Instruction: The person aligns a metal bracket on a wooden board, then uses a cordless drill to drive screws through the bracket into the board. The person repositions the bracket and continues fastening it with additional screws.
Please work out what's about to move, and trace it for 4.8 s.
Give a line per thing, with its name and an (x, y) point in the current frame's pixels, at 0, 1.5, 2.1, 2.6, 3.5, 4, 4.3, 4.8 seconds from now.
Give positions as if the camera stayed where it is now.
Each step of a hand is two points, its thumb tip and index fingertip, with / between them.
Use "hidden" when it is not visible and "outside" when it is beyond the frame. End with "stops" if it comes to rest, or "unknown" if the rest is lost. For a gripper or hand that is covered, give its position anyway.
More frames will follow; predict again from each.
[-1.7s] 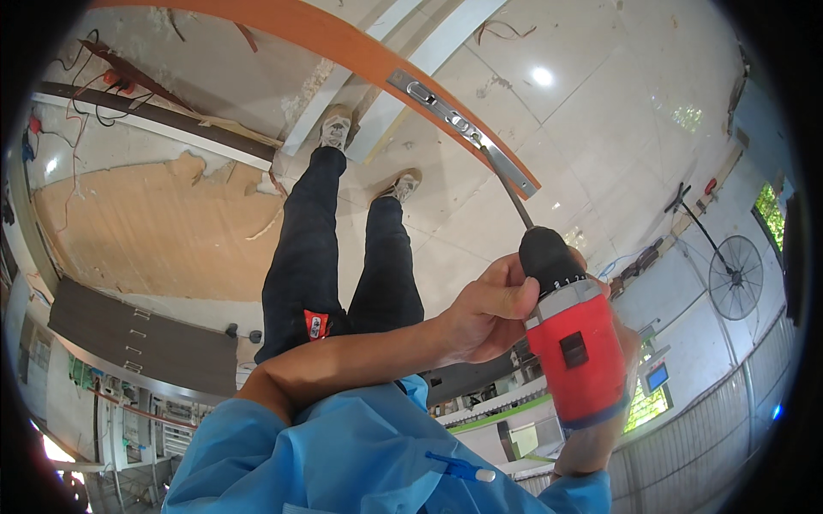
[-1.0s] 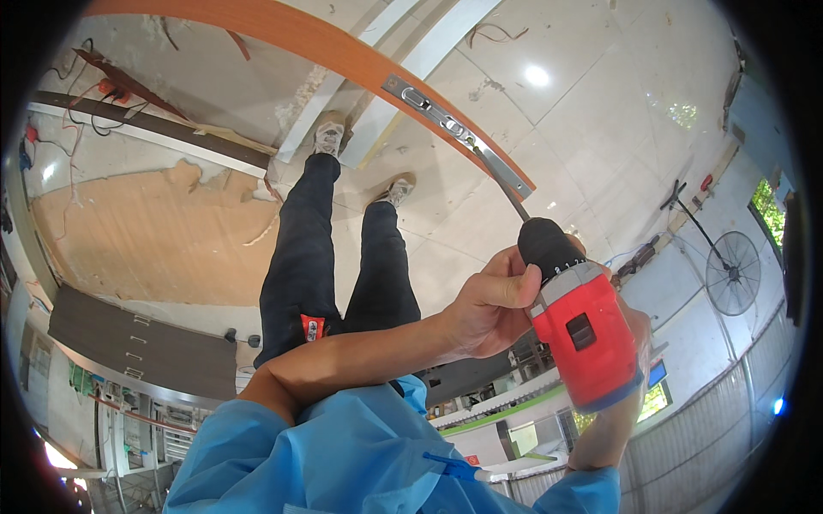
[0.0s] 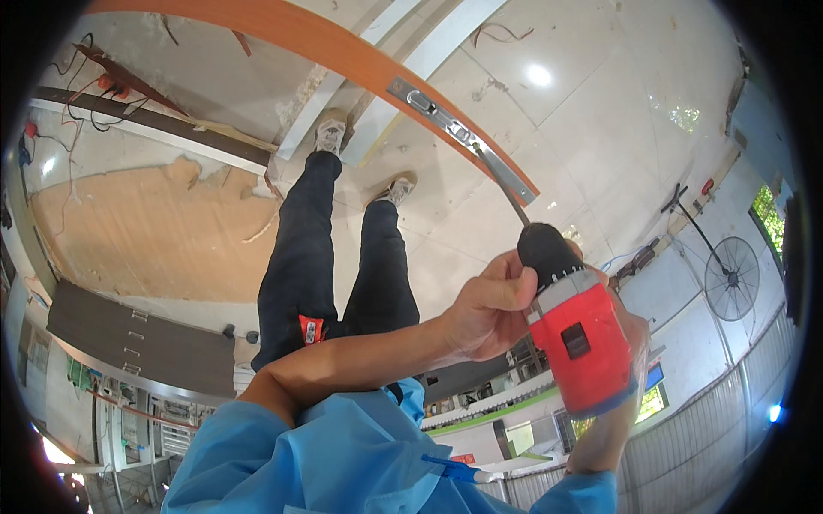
red cordless drill: (571, 324) (576, 297) (533, 357) (448, 309) (456, 327) (473, 365) stops
small metal bracket: hidden hidden (403, 148) (403, 148) (468, 188) (504, 218) stops
left hand: (525, 274)/(579, 252) (520, 249)/(570, 240) (510, 321)/(515, 298) (396, 156)/(393, 151) (468, 195)/(467, 181) (502, 224)/(503, 214) (499, 225)/(502, 220) (496, 226)/(498, 220)
right hand: (565, 324)/(569, 276) (565, 320)/(579, 285) (511, 350)/(518, 340) (433, 300)/(432, 298) (443, 325)/(445, 319) (454, 361)/(455, 352) (450, 356)/(453, 351) (449, 359)/(457, 357)

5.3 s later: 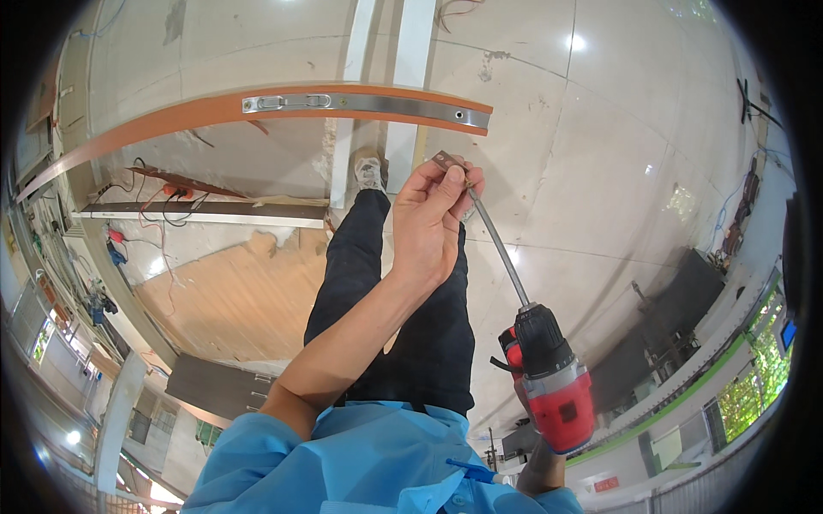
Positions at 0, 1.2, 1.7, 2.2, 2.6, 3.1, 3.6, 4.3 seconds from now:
red cordless drill: (550, 382) (553, 376) (578, 367) (620, 337) (670, 286) (697, 261) (690, 250) (689, 269)
orange wooden board with metal latch: (235, 105) (235, 105) (235, 105) (235, 105) (235, 105) (235, 105) (235, 105) (273, 105)
small metal bracket: (449, 162) (437, 155) (464, 141) (467, 133) (464, 125) (456, 113) (456, 113) (484, 119)
left hand: (451, 170)/(457, 163) (438, 162)/(444, 153) (468, 151)/(475, 141) (477, 142)/(478, 135) (478, 137)/(480, 123) (494, 151)/(512, 141) (520, 146)/(585, 145) (450, 115)/(474, 105)
right hand: (520, 373)/(533, 368) (521, 369)/(532, 355) (554, 363)/(568, 335) (587, 346)/(611, 321) (634, 322)/(655, 299) (642, 313)/(659, 280) (645, 310)/(660, 281) (639, 319)/(668, 271)

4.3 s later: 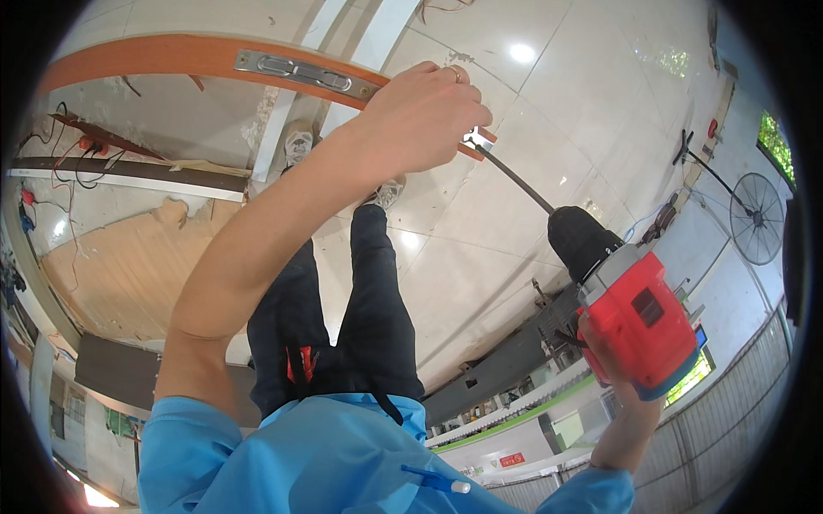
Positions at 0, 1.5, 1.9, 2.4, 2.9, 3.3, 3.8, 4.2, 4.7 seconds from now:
red cordless drill: (628, 302) (609, 300) (616, 297) (630, 293) (594, 307) (586, 310) (599, 302) (580, 304) (563, 329)
left hand: (446, 125)/(471, 122) (454, 138)/(460, 129) (445, 135)/(459, 131) (448, 137)/(459, 134) (455, 140)/(460, 128) (453, 140)/(462, 128) (452, 140)/(463, 128) (454, 139)/(462, 127) (444, 138)/(459, 123)
right hand: (583, 333)/(611, 301) (584, 316)/(594, 279) (588, 320)/(602, 283) (583, 332)/(598, 309) (575, 312)/(590, 285) (580, 320)/(599, 298) (580, 311)/(596, 283) (573, 305)/(603, 295) (558, 322)/(581, 294)

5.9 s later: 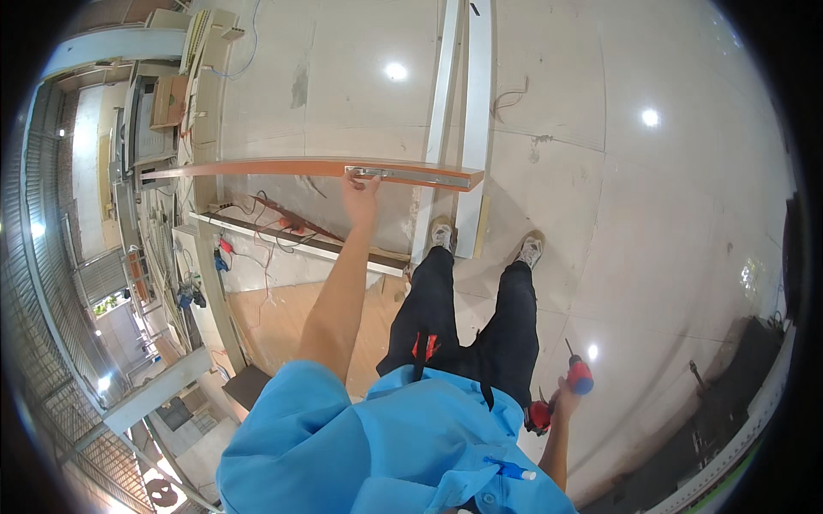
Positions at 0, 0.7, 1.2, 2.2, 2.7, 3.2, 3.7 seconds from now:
red cordless drill: (574, 382) (609, 345) (584, 333) (607, 312) (612, 319) (616, 313) (611, 274)
left hand: (379, 177)/(360, 172) (377, 180)/(357, 177) (372, 177)/(359, 180) (372, 184)/(360, 186) (403, 183)/(388, 187) (393, 182)/(381, 183) (378, 182)/(369, 182)
right hand: (561, 377)/(563, 380) (595, 347)/(598, 353) (572, 336)/(574, 342) (591, 318)/(595, 323) (598, 326)/(602, 332) (600, 320)/(604, 324) (596, 285)/(602, 291)

